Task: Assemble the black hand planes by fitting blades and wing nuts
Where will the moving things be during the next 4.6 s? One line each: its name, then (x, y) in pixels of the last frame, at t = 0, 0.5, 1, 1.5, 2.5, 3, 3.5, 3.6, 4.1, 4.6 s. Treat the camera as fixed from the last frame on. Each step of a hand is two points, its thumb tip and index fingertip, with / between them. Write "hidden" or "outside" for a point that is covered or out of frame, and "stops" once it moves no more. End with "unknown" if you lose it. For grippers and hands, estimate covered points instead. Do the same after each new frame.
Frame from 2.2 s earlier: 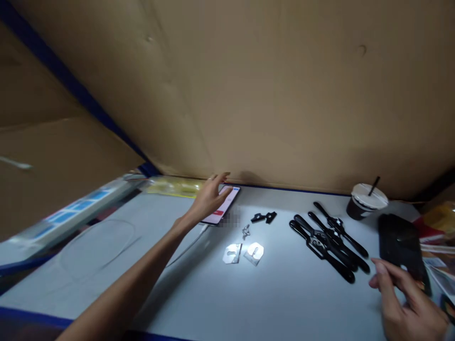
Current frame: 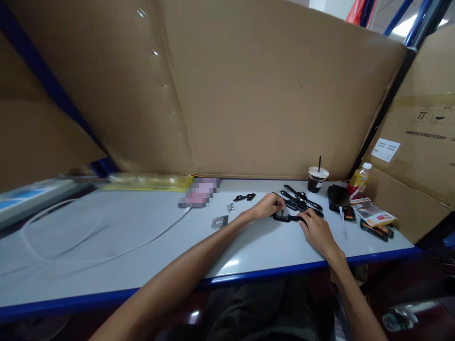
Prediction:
small black cap iron: (250, 197) (250, 197) (250, 197) (251, 195) (282, 215) stops
left hand: (283, 208)/(284, 211) (280, 212)/(283, 215) (282, 213)/(285, 215) (249, 189)/(248, 188) (281, 211)/(284, 212) (280, 213)/(284, 214) (279, 213)/(285, 215) (279, 213)/(285, 215) (257, 182)/(259, 182) (224, 203)/(223, 205)
right hand: (301, 221)/(297, 217) (300, 221)/(296, 217) (298, 219)/(296, 216) (302, 212)/(301, 218) (303, 213)/(300, 216) (302, 212)/(300, 216) (302, 213)/(300, 216) (302, 213)/(301, 216) (303, 212)/(302, 217) (308, 219)/(314, 228)

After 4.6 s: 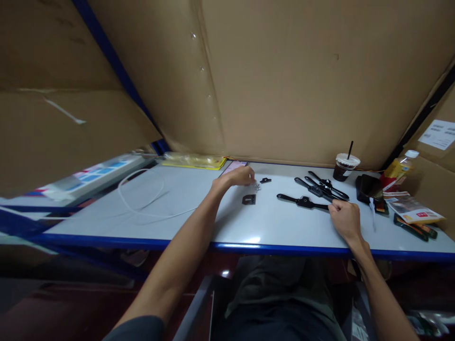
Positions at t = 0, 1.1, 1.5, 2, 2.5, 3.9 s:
small silver wing nut: (255, 184) (306, 197) (308, 198) (309, 199) hidden hidden
left hand: (252, 183)/(251, 185) (302, 196)/(299, 201) (302, 197)/(299, 201) (301, 198)/(301, 202) (300, 198)/(303, 201) (303, 196)/(309, 197)
right hand: (333, 207)/(340, 216) (318, 207)/(317, 201) (317, 207)/(314, 203) stops

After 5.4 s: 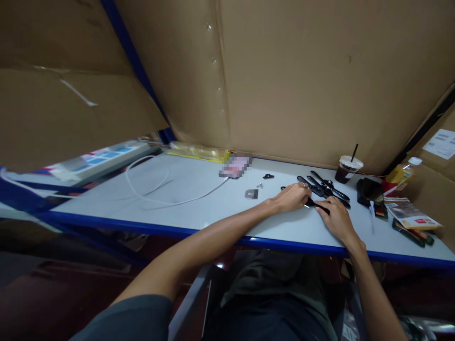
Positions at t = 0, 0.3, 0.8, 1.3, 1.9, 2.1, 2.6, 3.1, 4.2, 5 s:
left hand: (305, 196)/(309, 201) (305, 196)/(311, 198) (303, 197)/(314, 195) (300, 192)/(314, 188) (300, 194)/(317, 191) (301, 195)/(318, 193) (301, 195)/(317, 191) (300, 196)/(319, 194) (300, 200)/(297, 201) (300, 204)/(306, 201)

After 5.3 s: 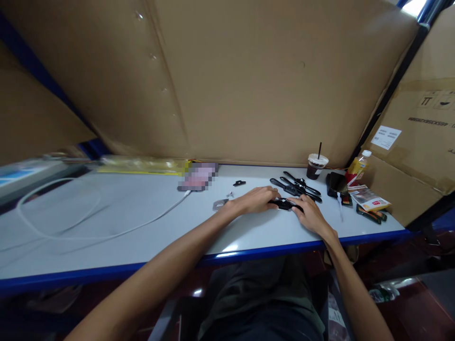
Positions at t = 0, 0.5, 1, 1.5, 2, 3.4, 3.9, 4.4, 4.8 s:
left hand: (276, 205)/(281, 202) (274, 204)/(273, 205) (274, 204)/(273, 204) (276, 203)/(276, 203) (281, 198)/(287, 204) (271, 195)/(270, 201) (284, 199)/(277, 201) (279, 200)/(275, 201) (277, 202)/(276, 202)
right hand: (294, 207)/(287, 198) (293, 206)/(287, 202) (293, 206)/(287, 202) (293, 205)/(288, 203) (293, 206)/(287, 203) (293, 207)/(286, 202) (288, 211)/(289, 210) (281, 215)/(283, 211) (281, 216)/(280, 213)

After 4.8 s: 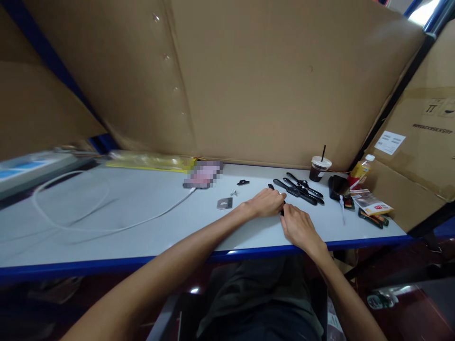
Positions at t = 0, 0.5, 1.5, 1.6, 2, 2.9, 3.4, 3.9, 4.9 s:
black hand plane (spokeshave): (282, 209) (282, 207) (281, 208) (281, 208) (289, 203) hidden hidden hidden hidden
black hand plane (spokeshave): (294, 191) (294, 191) (308, 207) (311, 209) (319, 202) (286, 210) (283, 210) (281, 207) (284, 202)
small black cap iron: (243, 182) (243, 182) (243, 182) (243, 182) (243, 182) (243, 181) (282, 205) (281, 203) (285, 199)
left hand: (280, 203)/(279, 203) (280, 200)/(279, 202) (282, 221)/(275, 208) (282, 222)/(275, 208) (293, 217)/(286, 204) (242, 183)/(246, 178) (281, 205)/(288, 204) (276, 196)/(284, 196) (226, 213)/(221, 204)
right hand: (283, 216)/(283, 213) (304, 205)/(301, 200) (317, 219)/(318, 220) (320, 220)/(321, 221) (324, 212)/(326, 215) (299, 220)/(298, 219) (296, 210)/(291, 206) (294, 209)/(290, 205) (297, 207)/(295, 204)

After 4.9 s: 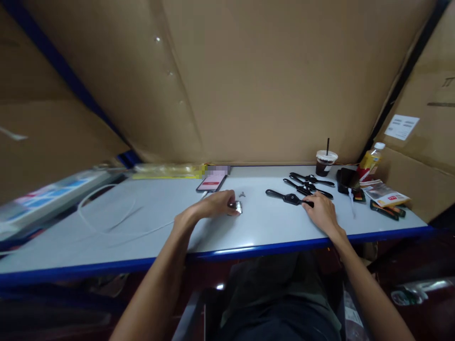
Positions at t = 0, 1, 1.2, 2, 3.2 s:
slotted steel blade: (237, 207) (280, 190) (283, 193) (283, 194) (285, 202)
left hand: (236, 213)/(231, 205) (283, 187)/(286, 183) (283, 191)/(283, 187) (285, 188)/(288, 187) (284, 196)/(287, 198)

